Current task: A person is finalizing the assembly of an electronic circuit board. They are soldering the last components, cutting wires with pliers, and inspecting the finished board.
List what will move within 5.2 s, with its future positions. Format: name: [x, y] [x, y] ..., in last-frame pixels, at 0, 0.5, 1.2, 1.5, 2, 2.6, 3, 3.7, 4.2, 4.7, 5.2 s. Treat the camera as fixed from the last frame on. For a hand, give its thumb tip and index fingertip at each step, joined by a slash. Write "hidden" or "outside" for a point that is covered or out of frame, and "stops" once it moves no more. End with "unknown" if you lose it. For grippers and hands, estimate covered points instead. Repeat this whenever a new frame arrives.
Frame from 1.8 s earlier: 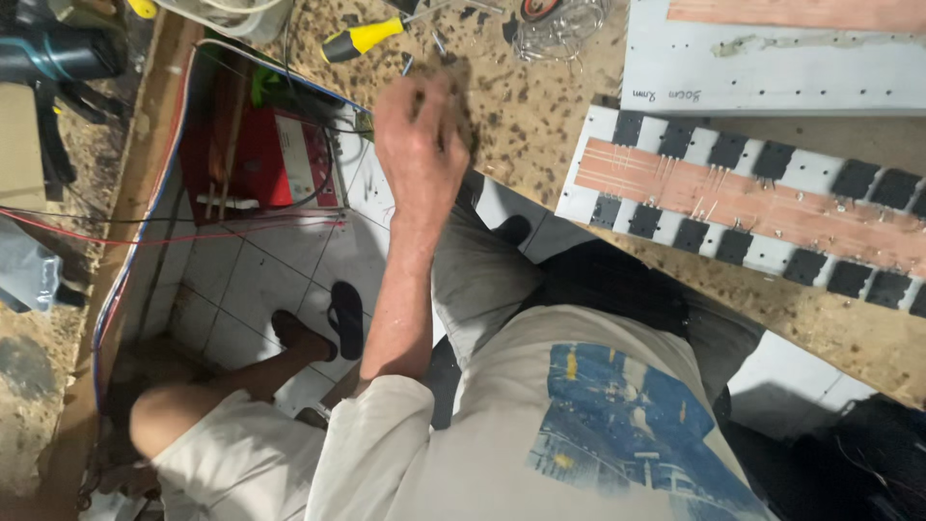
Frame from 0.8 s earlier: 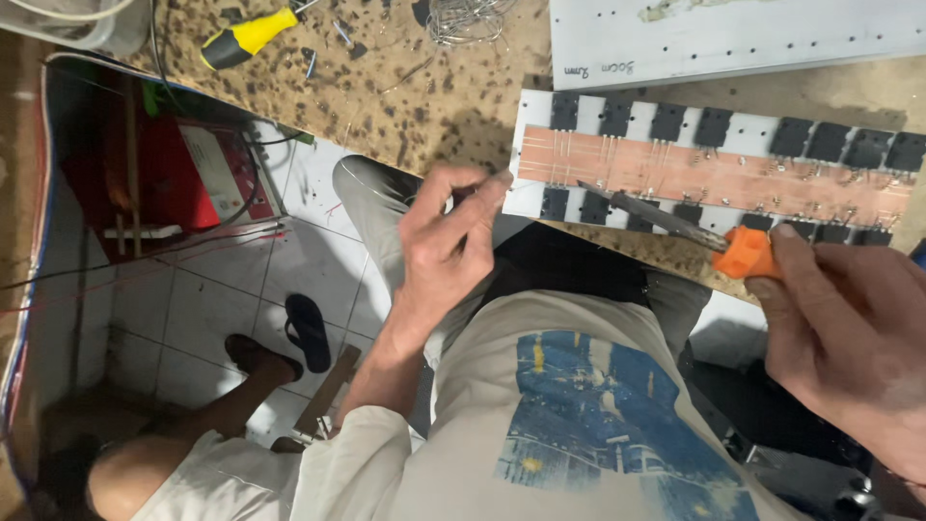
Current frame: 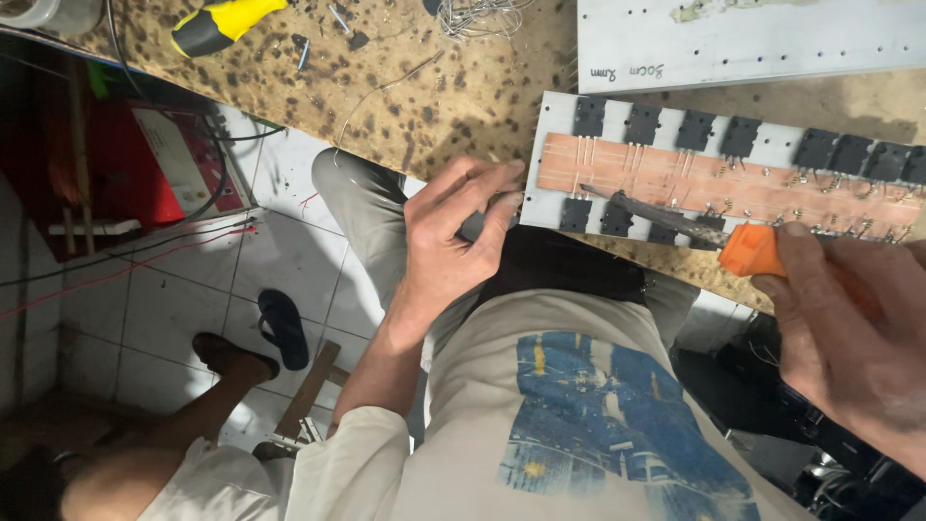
orange soldering iron: [752, 252] [749, 256] [743, 258] [740, 259] [736, 262] stops
strand of solder wire: [340, 133] [338, 137] [340, 136] [340, 137] [343, 136] [353, 137] [356, 137] [359, 137] [366, 162] [373, 186] [373, 186]
left hand: [515, 188]/[519, 168] [518, 188]/[521, 170] [515, 187]/[523, 171] [522, 188]/[528, 171] [525, 186]/[534, 170] [538, 188]/[547, 172] [542, 188]/[550, 171] [552, 192]/[557, 171] [446, 124]/[421, 73] [577, 237]/[573, 223] [551, 221]/[569, 222]
right hand: [768, 297]/[791, 226] [766, 297]/[785, 235] [758, 294]/[778, 243] [757, 306]/[777, 245] [747, 302]/[776, 256] [780, 324]/[755, 281] [761, 320]/[759, 279] [751, 313]/[768, 261] [760, 339]/[750, 279] [760, 347]/[752, 278] [758, 323]/[759, 269]

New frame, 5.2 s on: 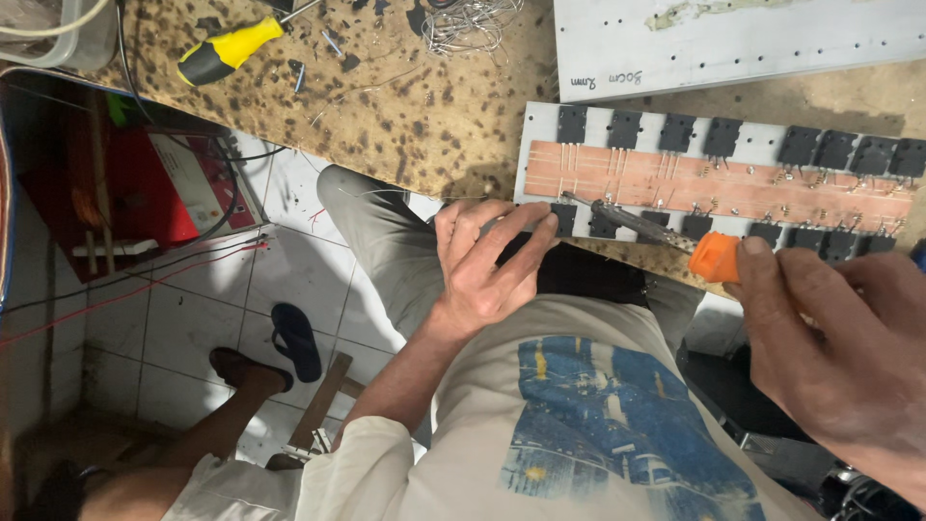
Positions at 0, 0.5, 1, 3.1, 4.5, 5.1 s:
long circuit board with black transistors: [715, 185] [715, 185] [715, 185] [763, 190] [760, 195] [726, 198]
orange soldering iron: [718, 258] [718, 256] [718, 255] hidden hidden [751, 250]
left hand: [535, 224]/[553, 224] [529, 225]/[553, 224] [553, 227]/[555, 225] [572, 235]/[560, 142] [588, 249]/[558, 149] [576, 242]/[551, 172]

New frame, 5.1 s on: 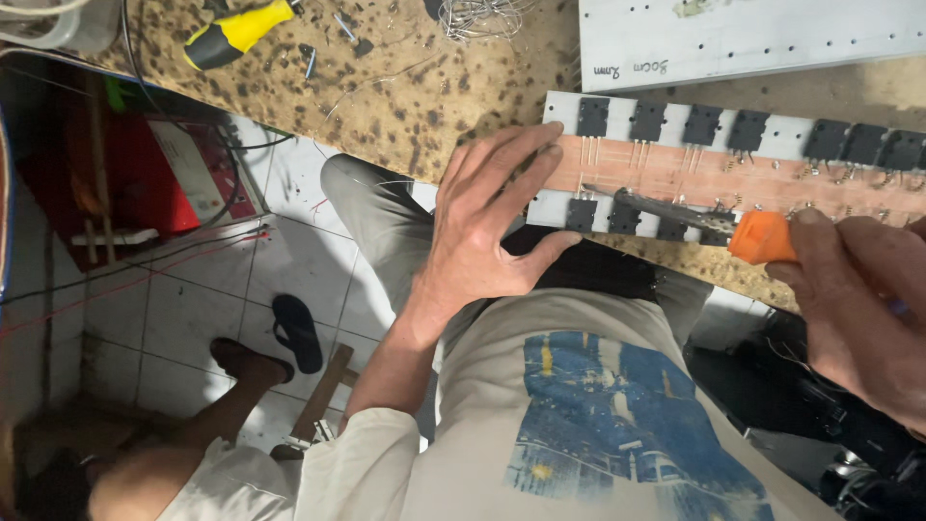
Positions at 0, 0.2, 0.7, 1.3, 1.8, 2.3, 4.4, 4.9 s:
left hand: [584, 227]/[561, 155] [581, 225]/[561, 158] [578, 222]/[560, 164] [582, 240]/[568, 205] [583, 229]/[575, 220] [583, 229]/[573, 216] [614, 244]/[609, 190] [613, 229]/[623, 214]
right hand: [780, 283]/[795, 218] [783, 286]/[801, 222] [824, 279]/[783, 250] [793, 293]/[794, 232] [787, 292]/[792, 231] [781, 289]/[788, 228] unknown

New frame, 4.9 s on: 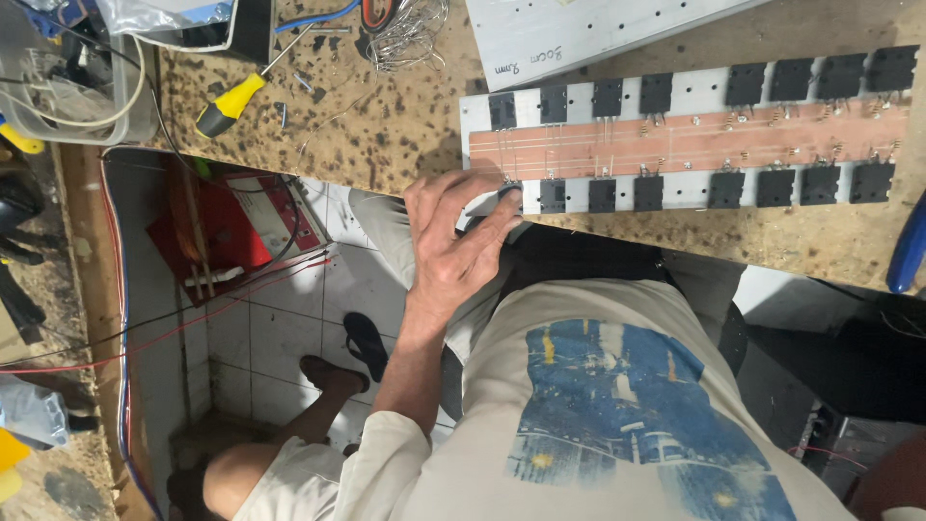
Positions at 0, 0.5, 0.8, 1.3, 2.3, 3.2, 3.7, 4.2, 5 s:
long circuit board with black transistors: [680, 145] [680, 145] [680, 145] [680, 145] [680, 145] [667, 148] [668, 141] [662, 143] [660, 147]
left hand: [518, 214]/[521, 199] [525, 222]/[504, 204] [520, 210]/[500, 202] [515, 208]/[504, 202] [535, 227]/[526, 210] [589, 209]/[601, 208] [501, 201]/[488, 178] [487, 185]/[469, 153] [488, 193]/[467, 153]

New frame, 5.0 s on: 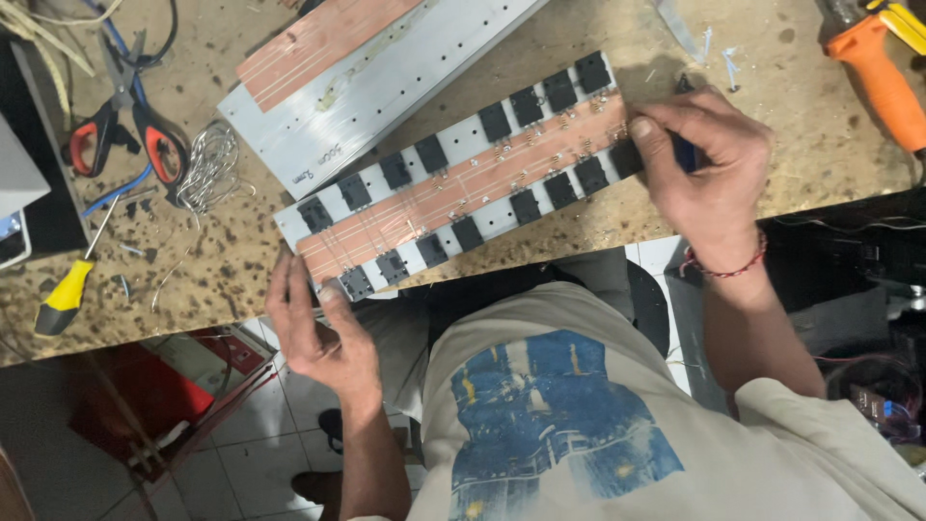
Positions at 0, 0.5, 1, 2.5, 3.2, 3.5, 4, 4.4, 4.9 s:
long circuit board with black transistors: [459, 192] [463, 189] [468, 185] [464, 175] [467, 171] [463, 174] [464, 184] [444, 204] [451, 199]
left hand: [327, 290]/[297, 261] [344, 300]/[306, 268] [340, 299]/[305, 265] [364, 288]/[302, 258] [362, 300]/[304, 259] [357, 306]/[300, 264] [353, 322]/[309, 275] [375, 311]/[296, 287] [405, 282]/[386, 271]
right hand: [632, 118]/[632, 106] [613, 184]/[636, 127] [605, 189]/[633, 132] [512, 209]/[547, 155] [554, 219]/[584, 157] [575, 198]/[588, 166] [603, 186]/[619, 146] [623, 202]/[648, 167] [426, 283]/[438, 242]

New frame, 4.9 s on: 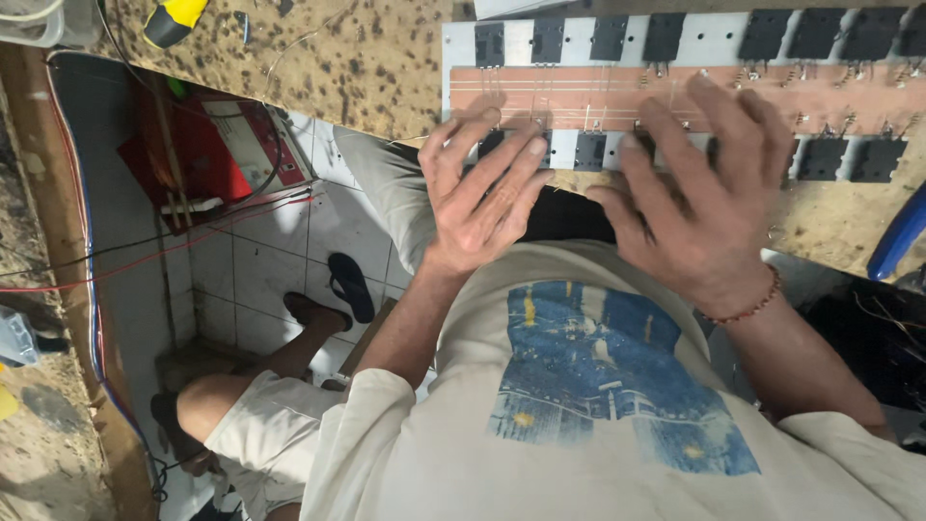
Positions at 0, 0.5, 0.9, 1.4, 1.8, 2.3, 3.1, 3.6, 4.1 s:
long circuit board with black transistors: [680, 98] [678, 96] [692, 97] [684, 95] [632, 91] [638, 82] stops
left hand: [549, 170]/[541, 148] [539, 167]/[538, 147] [503, 165]/[486, 138] [443, 84]/[433, 28] [460, 65]/[456, 14] [457, 37]/outside [420, 52]/[425, 1] [429, 52]/outside [446, 43]/outside
right hand: [587, 181]/[624, 142] [592, 174]/[616, 143] [646, 172]/[686, 145] [811, 108]/[825, 60] [547, 37]/[546, 10] [485, 29]/[480, 0] outside outside [500, 32]/[497, 8]

